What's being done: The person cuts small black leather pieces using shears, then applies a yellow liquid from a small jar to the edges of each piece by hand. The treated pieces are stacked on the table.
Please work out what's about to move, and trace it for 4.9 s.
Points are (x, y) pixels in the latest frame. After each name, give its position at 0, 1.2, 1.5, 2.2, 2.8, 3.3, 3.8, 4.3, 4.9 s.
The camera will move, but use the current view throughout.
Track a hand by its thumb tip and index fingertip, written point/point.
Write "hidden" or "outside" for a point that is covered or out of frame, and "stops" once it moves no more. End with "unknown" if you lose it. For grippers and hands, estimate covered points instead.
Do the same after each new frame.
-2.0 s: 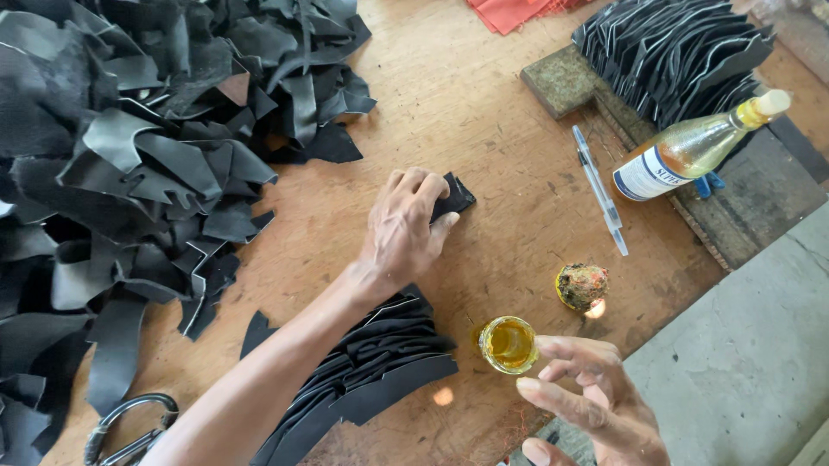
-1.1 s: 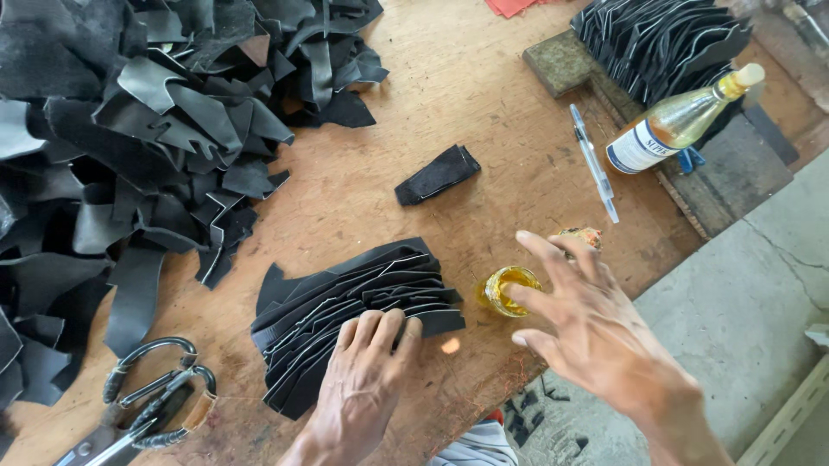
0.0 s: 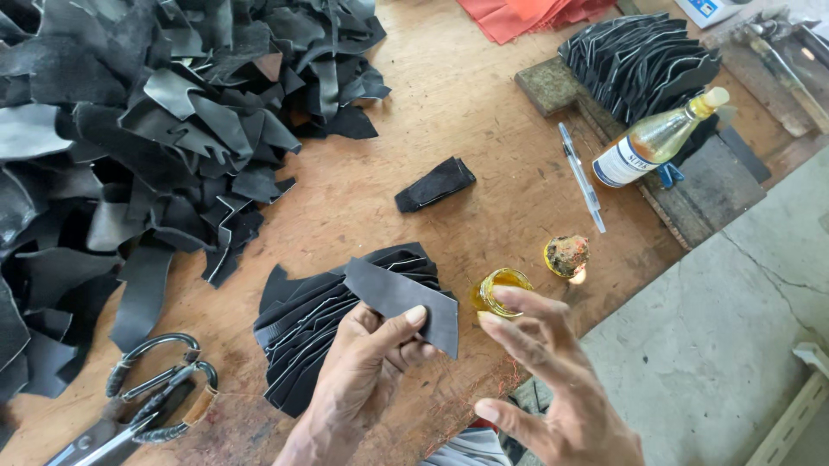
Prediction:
black leather piece: (404, 300) (403, 296) (386, 290) (487, 372) (428, 195) stops
left hand: (414, 310)/(417, 301) (420, 307)/(424, 295) (401, 294)/(403, 285) (460, 411)/(466, 374) (427, 223)/(429, 200) (418, 243)/(422, 215) (350, 375)/(349, 342) (362, 377)/(338, 337) (390, 361)/(424, 308)
right hand: (482, 411)/(491, 324) (459, 389)/(464, 331) (460, 403)/(474, 346) (499, 384)/(528, 276) (539, 338)/(601, 261) (525, 351)/(568, 269) (500, 373)/(515, 300) (505, 364)/(521, 288) (518, 364)/(532, 290)

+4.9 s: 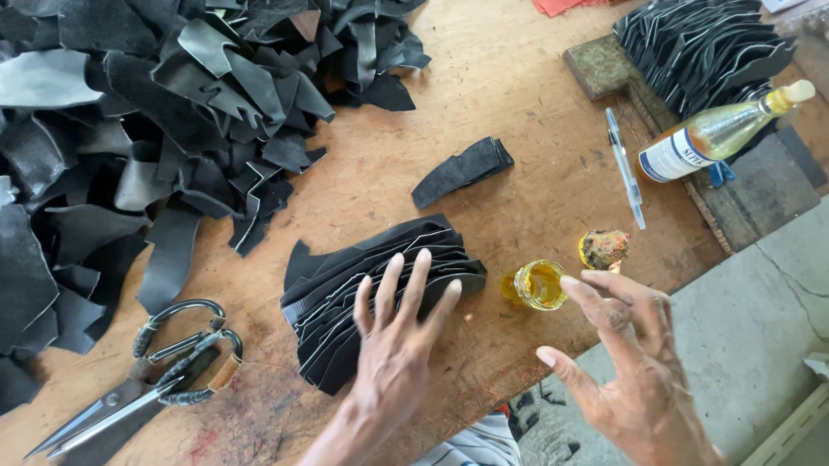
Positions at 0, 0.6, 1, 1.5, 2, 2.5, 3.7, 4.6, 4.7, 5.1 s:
black leather piece: hidden hidden hidden (358, 351) (351, 369) (414, 343) (455, 346) (441, 238) (445, 201) (468, 162)
small glass jar of yellow liquid: (538, 285) (538, 285) (538, 285) (520, 309) stops
left hand: (410, 340)/(450, 291) (419, 298)/(401, 238) (385, 313)/(374, 282) (377, 364)/(371, 332) (364, 369)/(359, 351) (418, 344)/(419, 324) (455, 325)/(444, 307) (429, 238)/(412, 240) (452, 231)/(424, 212) (477, 190)/(465, 162)
right hand: (547, 356)/(570, 282) (541, 355)/(549, 279) (542, 358)/(551, 279) (506, 345)/(544, 253) (513, 357)/(519, 315) (547, 376)/(551, 330) (477, 395)/(480, 337) (553, 332)/(593, 266) (563, 328)/(608, 263) (565, 328)/(605, 267)

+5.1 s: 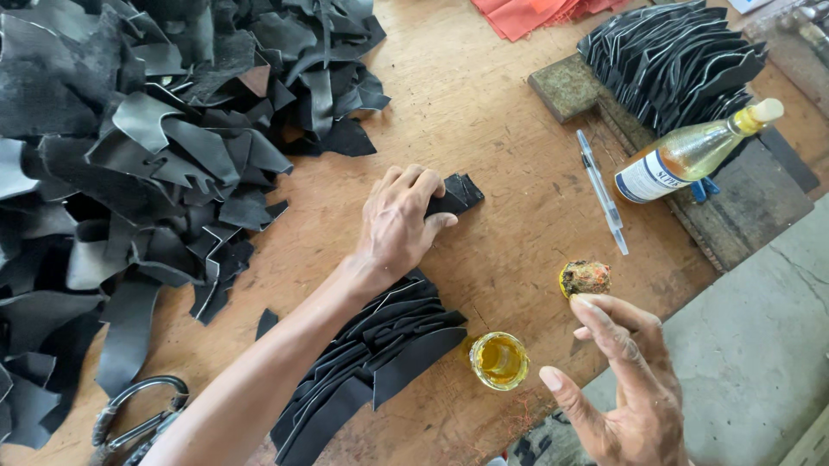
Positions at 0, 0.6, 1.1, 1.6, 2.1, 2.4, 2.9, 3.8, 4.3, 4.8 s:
black leather piece: hidden hidden (428, 340) (375, 339) (394, 338) (400, 338) (404, 334) (405, 338) (475, 403) (442, 289)
left hand: (453, 222)/(438, 194) (423, 293)/(422, 291) (397, 388)/(423, 333) (410, 338)/(400, 335) (417, 337)/(413, 310) (424, 339)/(420, 314) (427, 331)/(423, 306) (428, 335)/(425, 308) (392, 414)/(456, 367) (437, 327)/(436, 291)
right hand: (549, 369)/(583, 302) (526, 417)/(513, 354) (503, 388)/(502, 350) (551, 415)/(576, 374) (470, 433)/(487, 335) (469, 425)/(475, 350) (469, 397)/(460, 371) (465, 382)/(450, 388) (507, 406)/(536, 301) (537, 355)/(613, 257)

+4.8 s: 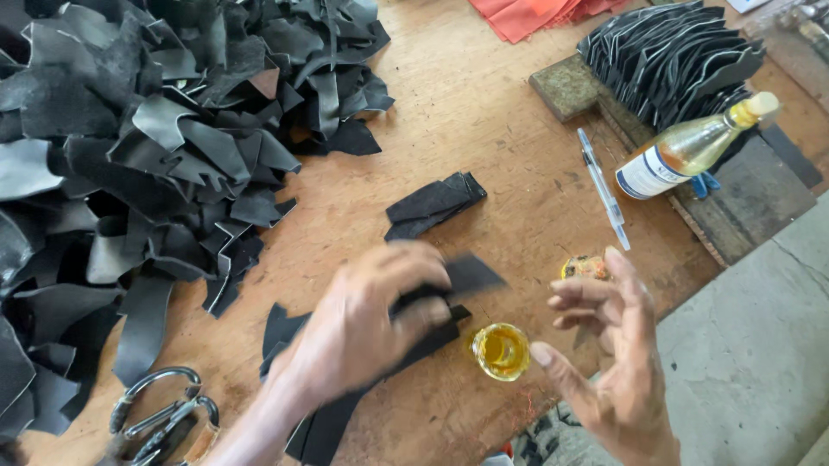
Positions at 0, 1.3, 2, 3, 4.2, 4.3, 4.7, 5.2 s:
black leather piece: (447, 282) (410, 206) (410, 206) (410, 206) (410, 206) (410, 206) (410, 206) hidden
black leather piece: hidden (345, 385) (355, 417) (391, 421) (388, 391) (372, 386) (364, 249) (412, 211)
left hand: (442, 320)/(441, 285) (355, 396)/(340, 357) (362, 413)/(367, 394) (425, 389)/(409, 342) (423, 362)/(414, 329) (406, 344)/(398, 320) (388, 264)/(360, 248) (429, 232)/(419, 206)
right hand: (541, 348)/(615, 251) (515, 403)/(513, 343) (520, 385)/(512, 336) outside/(446, 370) (453, 437)/(444, 392) (466, 444)/(450, 418) (523, 416)/(529, 377) (554, 394)/(571, 349)

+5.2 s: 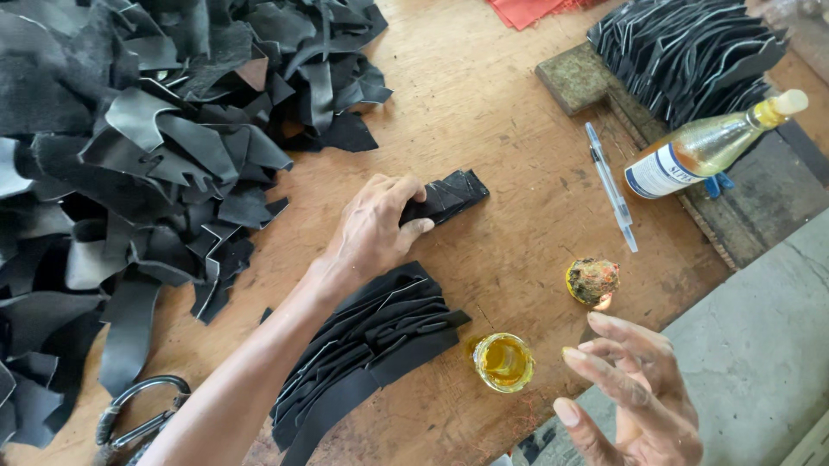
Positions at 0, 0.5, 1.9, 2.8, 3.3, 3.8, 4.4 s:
black leather piece: hidden hidden (405, 351) (411, 357) (408, 356) (476, 404) (388, 219)
left hand: (429, 227)/(419, 200) (411, 318)/(412, 313) (418, 341)/(418, 307) (431, 341)/(429, 313) (428, 343)/(429, 314) (438, 382)/(457, 375) (396, 241)/(391, 211)
right hand: (559, 399)/(577, 354) (530, 417)/(520, 355) (499, 450)/(516, 352) (470, 427)/(481, 362) (462, 427)/(471, 369) (499, 391)/(557, 294) (577, 383)/(641, 303)

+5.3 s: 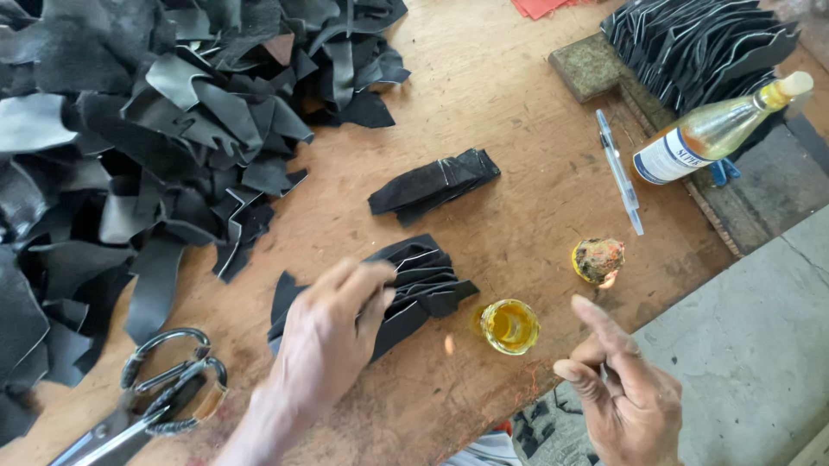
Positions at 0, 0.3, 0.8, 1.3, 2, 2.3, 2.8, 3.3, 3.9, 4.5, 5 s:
long black leather strip: (382, 337) (382, 337) (362, 356) (392, 341) (403, 358) (429, 359) (416, 340) (370, 321) (372, 199) stops
left hand: (387, 294)/(387, 276) (377, 351)/(378, 321) (388, 347)/(402, 309) (398, 344)/(399, 333) (409, 342)/(414, 320) (440, 342)/(445, 326) (430, 321)/(433, 306) (388, 275)/(377, 270) (424, 211)/(418, 190) (424, 288)/(436, 281) (445, 328)/(459, 300)
right hand: (562, 359)/(588, 304) (553, 358)/(578, 293) (518, 368)/(511, 312) (534, 361)/(525, 317) (503, 457)/(506, 353) (476, 449)/(472, 337) (471, 434)/(475, 370) (499, 398)/(524, 305) (552, 377)/(580, 307) (533, 397)/(526, 335) (522, 357)/(508, 320)

